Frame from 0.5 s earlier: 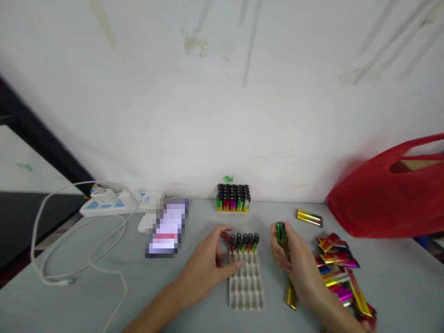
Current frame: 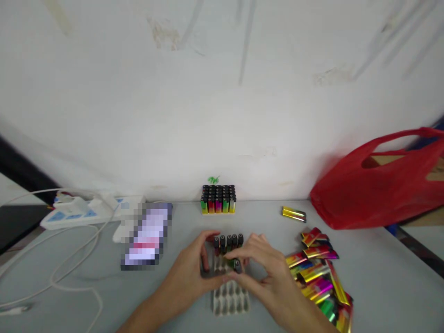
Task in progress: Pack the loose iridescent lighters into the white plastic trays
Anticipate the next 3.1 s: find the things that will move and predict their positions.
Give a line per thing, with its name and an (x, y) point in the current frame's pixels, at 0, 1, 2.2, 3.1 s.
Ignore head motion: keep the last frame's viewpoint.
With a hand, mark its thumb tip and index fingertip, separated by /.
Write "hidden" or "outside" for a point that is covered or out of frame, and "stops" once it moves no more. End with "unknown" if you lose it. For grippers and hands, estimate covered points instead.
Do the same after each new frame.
green-gold lighter: (234, 265) (222, 262) (218, 259) (218, 259)
silver-gold lighter: (293, 216) (293, 216) (276, 220) (261, 234)
right hand: (229, 273)/(226, 263) (228, 275)/(220, 257) (286, 228)/(276, 219) (260, 221)/(253, 219)

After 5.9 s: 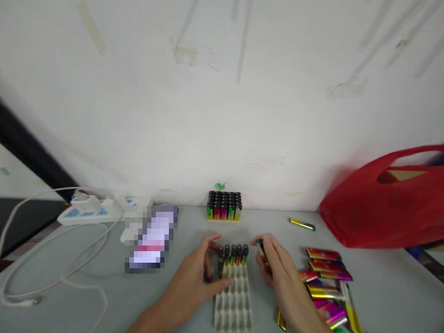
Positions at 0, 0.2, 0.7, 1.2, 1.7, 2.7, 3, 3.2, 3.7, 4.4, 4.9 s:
silver-gold lighter: hidden (266, 244) (239, 269) (234, 277) (227, 273) (227, 268) stops
green-gold lighter: (302, 224) (302, 224) (302, 224) (302, 224) (302, 224) (302, 224) (302, 224) (301, 224) (259, 246) (272, 245) (268, 251)

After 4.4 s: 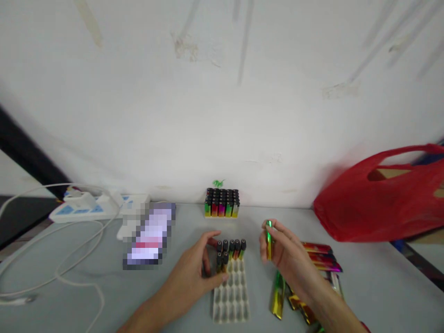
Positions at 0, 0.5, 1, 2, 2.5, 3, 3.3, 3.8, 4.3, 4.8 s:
green-gold lighter: (268, 240) (265, 245) (265, 249) (264, 251) (264, 247) (243, 255) (234, 269) (231, 261) stops
pile of iridescent lighters: (316, 283) (316, 283) (316, 283) (316, 283) (316, 283) (316, 283) (316, 283) (316, 283) (316, 283) (301, 291)
left hand: (225, 273)/(221, 234) (225, 276)/(220, 234) (225, 274)/(220, 234) (224, 275)/(221, 234) (227, 282)/(221, 234) (228, 289)/(222, 236) (230, 289)/(226, 246) unknown
right hand: (267, 225)/(263, 228) (263, 228)/(263, 257) (260, 236)/(268, 263) (257, 238)/(265, 264) (265, 231)/(254, 248) (240, 262)/(239, 254) (232, 277)/(229, 266) (235, 268)/(233, 254) (281, 234)/(283, 223) (287, 296)/(292, 249)

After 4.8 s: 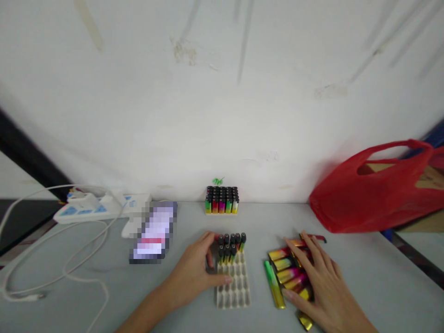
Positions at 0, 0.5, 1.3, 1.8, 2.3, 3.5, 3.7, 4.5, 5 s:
red-gold lighter: hidden (268, 228) (265, 226) (265, 226) (264, 230) (263, 234) (262, 237) (260, 236) (262, 239)
silver-gold lighter: hidden (308, 232) (286, 217) (262, 218) (254, 226) stops
pile of iridescent lighters: (295, 273) (274, 261) (276, 266) stops
right hand: (285, 283)/(288, 241) (275, 253)/(272, 226) (289, 219)/(285, 217) (266, 223)/(263, 225) (265, 231)/(266, 229) (261, 217)/(264, 246) (257, 220)/(264, 250) (257, 221)/(262, 250) (256, 224)/(264, 250)

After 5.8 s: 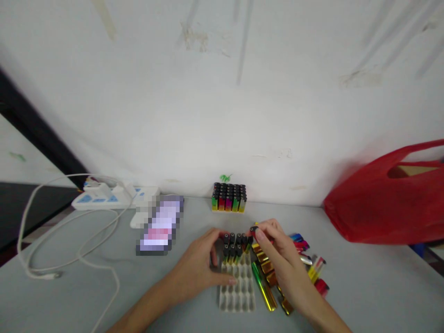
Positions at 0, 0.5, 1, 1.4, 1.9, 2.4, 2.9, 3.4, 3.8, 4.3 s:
red-gold lighter: (255, 234) (253, 253) (256, 254) (255, 249) (253, 253) (250, 254) stops
silver-gold lighter: (262, 227) (262, 227) (262, 227) (262, 227) (262, 227) (265, 229) (265, 225) (271, 225) (276, 227) (273, 234)
right hand: (256, 231)/(251, 242) (250, 261)/(252, 258) (250, 259)/(252, 258) (252, 254)/(251, 252) (246, 260)/(250, 254) (271, 225)/(270, 225) (265, 225)/(268, 228) (269, 214)/(264, 221) (275, 212)/(271, 238) (269, 223)/(278, 250)

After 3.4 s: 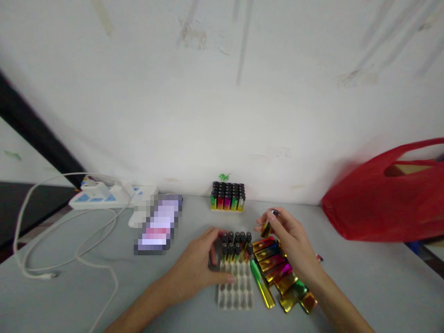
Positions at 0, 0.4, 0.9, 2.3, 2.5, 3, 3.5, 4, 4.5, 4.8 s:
silver-gold lighter: (269, 223) (274, 225) (271, 232) (272, 230) (269, 231) (256, 247) (244, 251) (245, 251) (242, 253) (241, 250)
left hand: (239, 285)/(230, 244) (239, 283)/(231, 243) (239, 285)/(231, 241) (237, 285)/(230, 242) (238, 284)/(230, 242) (238, 283)/(228, 249) stops
right hand: (268, 213)/(263, 220) (273, 210)/(269, 236) (267, 221)/(276, 247) (269, 216)/(269, 242) (270, 215)/(257, 225) (252, 242)/(249, 246) (244, 256)/(237, 249) (247, 254)/(238, 248) (249, 254)/(235, 248) (256, 244)/(246, 241)

